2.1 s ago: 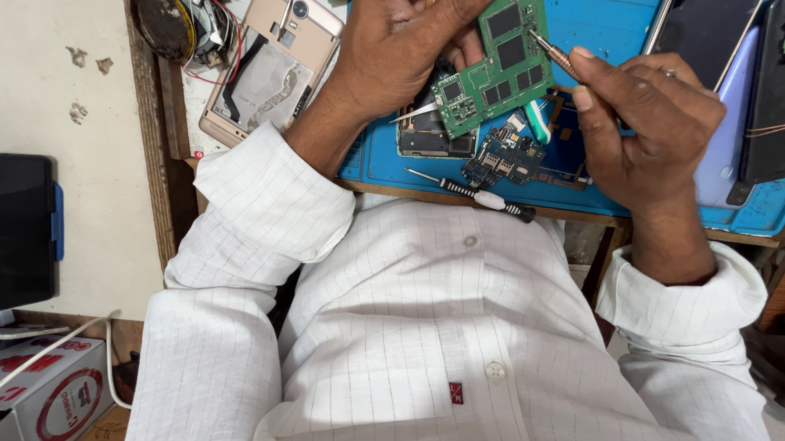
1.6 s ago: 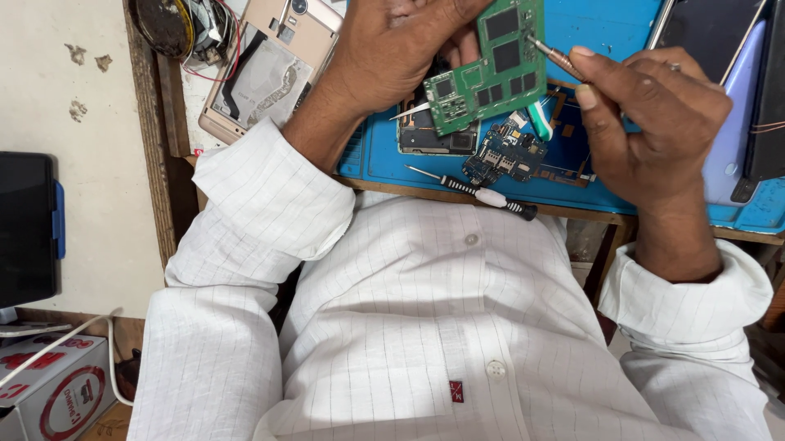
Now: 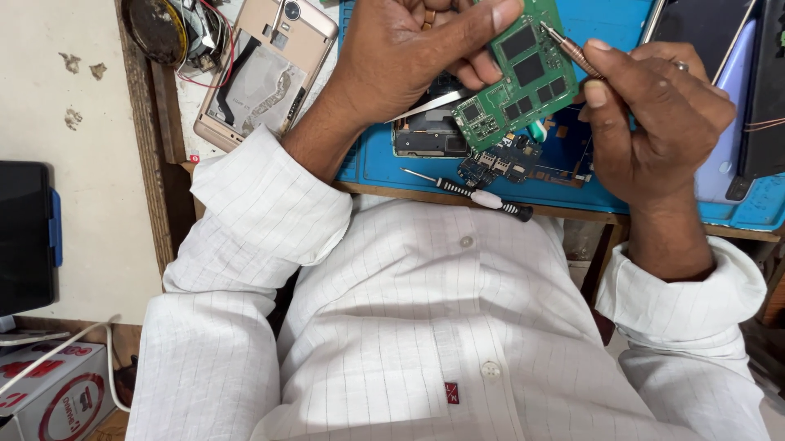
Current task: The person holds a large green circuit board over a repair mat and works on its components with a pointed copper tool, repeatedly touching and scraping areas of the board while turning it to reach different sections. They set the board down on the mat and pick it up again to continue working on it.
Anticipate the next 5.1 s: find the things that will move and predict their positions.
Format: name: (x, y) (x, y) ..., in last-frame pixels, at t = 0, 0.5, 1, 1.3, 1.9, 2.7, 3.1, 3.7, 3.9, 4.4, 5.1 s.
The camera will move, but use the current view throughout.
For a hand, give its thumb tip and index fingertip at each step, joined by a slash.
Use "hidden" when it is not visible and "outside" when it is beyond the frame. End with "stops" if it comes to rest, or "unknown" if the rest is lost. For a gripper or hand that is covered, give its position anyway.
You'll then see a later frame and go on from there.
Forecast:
large green circuit board: (518, 42) (493, 76) (489, 82) (496, 63) (497, 51) (498, 62) (514, 40) (509, 15) (512, 12) (520, 17) (519, 22)
pointed copper tool: (589, 65) (561, 90) (558, 93) (567, 80) (580, 68) (576, 80) (583, 59) (576, 85) (557, 86) (536, 85) (673, 31)
left hand: (495, 13)/(500, 23) (502, 37)/(485, 65) (496, 43)/(475, 79) (489, 31)/(490, 55) (481, 22)/(486, 39) (492, 31)/(496, 49) (477, 23)/(496, 29) outside outside outside (478, 4)/(497, 16)
right hand: (587, 81)/(593, 55) (581, 97)/(575, 83) (579, 96)/(571, 86) (580, 92)/(574, 76) (598, 85)/(593, 64) (590, 91)/(589, 74) (592, 74)/(590, 49) (584, 96)/(579, 66) (563, 101)/(559, 75) (548, 99)/(543, 87) (629, 72)/(633, 32)

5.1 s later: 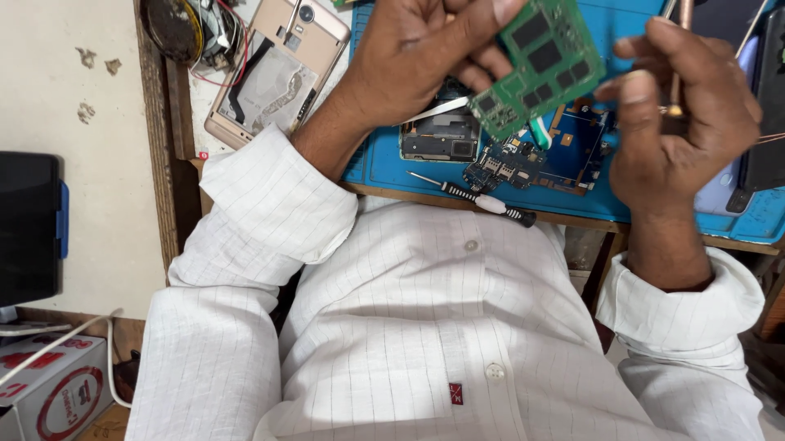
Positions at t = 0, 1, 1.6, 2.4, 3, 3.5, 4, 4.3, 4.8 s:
large green circuit board: (530, 29) (547, 38) (613, 56) (629, 48) (631, 48) (635, 44) stops
pointed copper tool: (681, 43) hidden (738, 12) outside outside outside outside stops
left hand: (491, 11)/(508, 23) (498, 14)/(522, 13) (521, 85)/(524, 8) (525, 97)/(534, 0) (527, 98)/(536, 5) (528, 97)/(536, 2) (529, 91)/outside (528, 96)/outside (528, 98)/(536, 0)
right hand: (636, 81)/(642, 43) (659, 85)/(628, 106) (760, 55)/(707, 104) (776, 49)/(718, 95) (782, 44)/(724, 88) outside/(727, 85) outside/(732, 89) outside/(733, 76) outside/(735, 72)

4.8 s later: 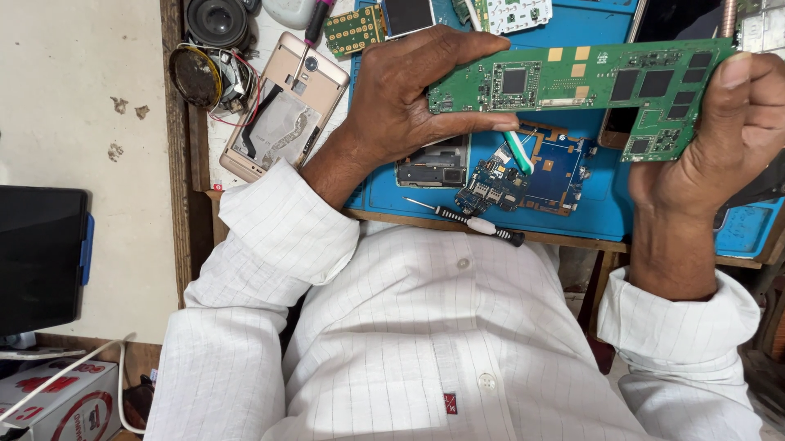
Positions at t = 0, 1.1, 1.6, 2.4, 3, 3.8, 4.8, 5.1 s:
large green circuit board: (596, 78) (594, 72) (606, 65) (609, 70) (624, 57) (626, 46) (577, 64) (563, 79)
pointed copper tool: (729, 23) (742, 30) (730, 22) (731, 23) (734, 18) (733, 17) (695, 34) (657, 37)
left hand: (504, 130)/(502, 48) (473, 59)/(493, 40) (462, 45)/(495, 26) (499, 113)/(501, 40) (490, 96)/(480, 18) (467, 52)/(469, 18) (485, 68)/(478, 24) (504, 110)/(501, 27)
right hand: (731, 73)/(692, 102) (729, 80)/(687, 104) (728, 70)/(684, 92) (729, 86)/(683, 77) (740, 81)/(686, 74) (740, 88)/(685, 73) (696, 89)/(663, 110) (691, 76)/(658, 116)

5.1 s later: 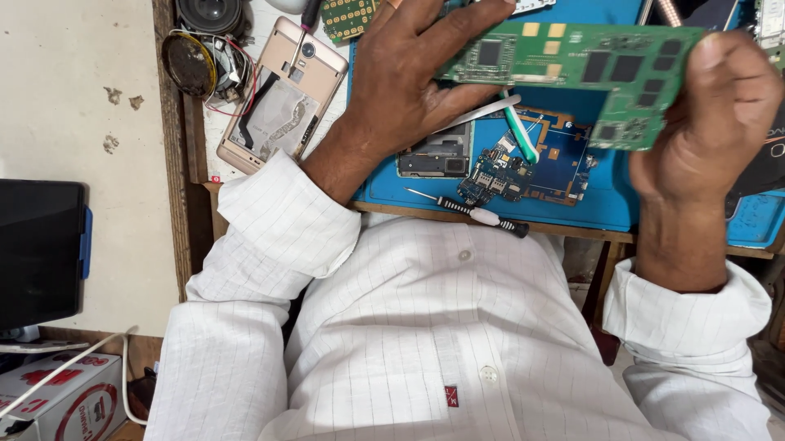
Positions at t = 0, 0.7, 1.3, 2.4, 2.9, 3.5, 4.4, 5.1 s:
large green circuit board: (570, 61) (585, 70) (581, 67) (592, 64) (528, 75) (531, 50) (533, 53) (509, 87)
pointed copper tool: (671, 15) (689, 92) (683, 102) hidden (649, 91) (686, 30) (635, 51) (603, 54)
left hand: (508, 94)/(505, 5) (507, 80)/(466, 62) (505, 73)/(460, 51) (475, 23)/(440, 45) (452, 8)/outside (447, 7)/outside outside (498, 119)/(507, 34)
right hand: (706, 56)/(670, 99) (649, 79)/(650, 86) (636, 91)/(647, 94) (668, 91)/(660, 88) (593, 119)/(606, 122) (641, 87)/(646, 47) (646, 87)/(624, 90) (628, 88)/(600, 96)

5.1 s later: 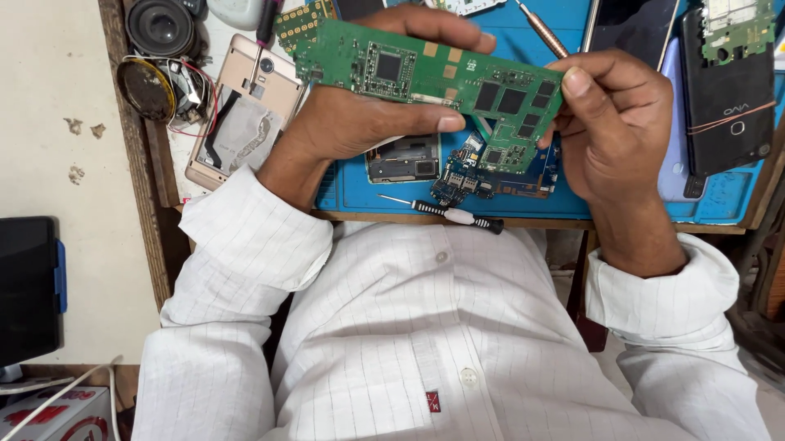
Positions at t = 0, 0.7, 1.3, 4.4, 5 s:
large green circuit board: (466, 86) (446, 59) (447, 60) (480, 52) (515, 27)
pointed copper tool: (556, 47) (592, 47) (593, 42) (607, 13) outside
left hand: (456, 118)/(455, 34) (440, 100)/(430, 30) (441, 101)/(430, 34) unknown
right hand: (583, 78)/(559, 88) (489, 172)/(575, 34) (494, 170)/(576, 37) (514, 157)/(574, 32) (542, 135)/(609, 10)

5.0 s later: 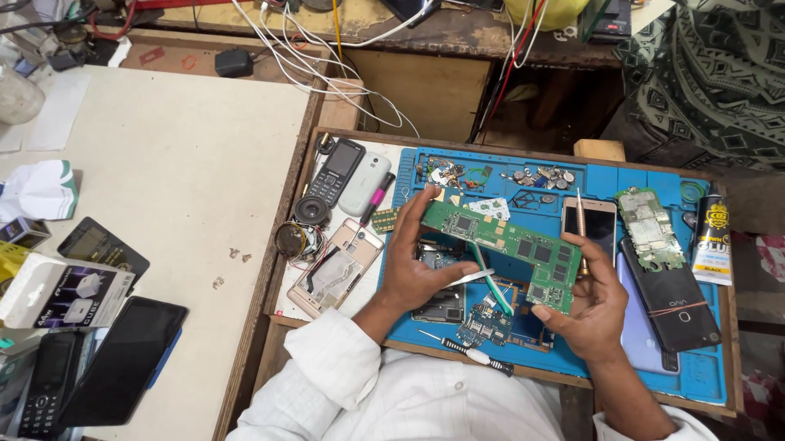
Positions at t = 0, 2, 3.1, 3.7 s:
pointed copper tool: (581, 230) (563, 227) (567, 230) (579, 228)
left hand: (476, 275)/(431, 187) (496, 278)/(529, 232) (590, 335)/(622, 316) (382, 175)/(392, 209)

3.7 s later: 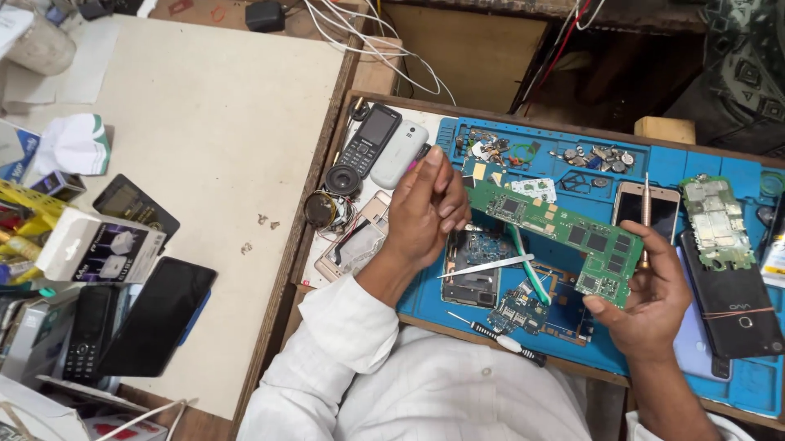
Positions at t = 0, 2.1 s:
large green circuit board: (562, 225) (537, 241)
pointed copper tool: (645, 220) (625, 227)
left hand: (429, 149)/(437, 187) outside
right hand: (588, 295)/(628, 231) (564, 311)/(603, 235)

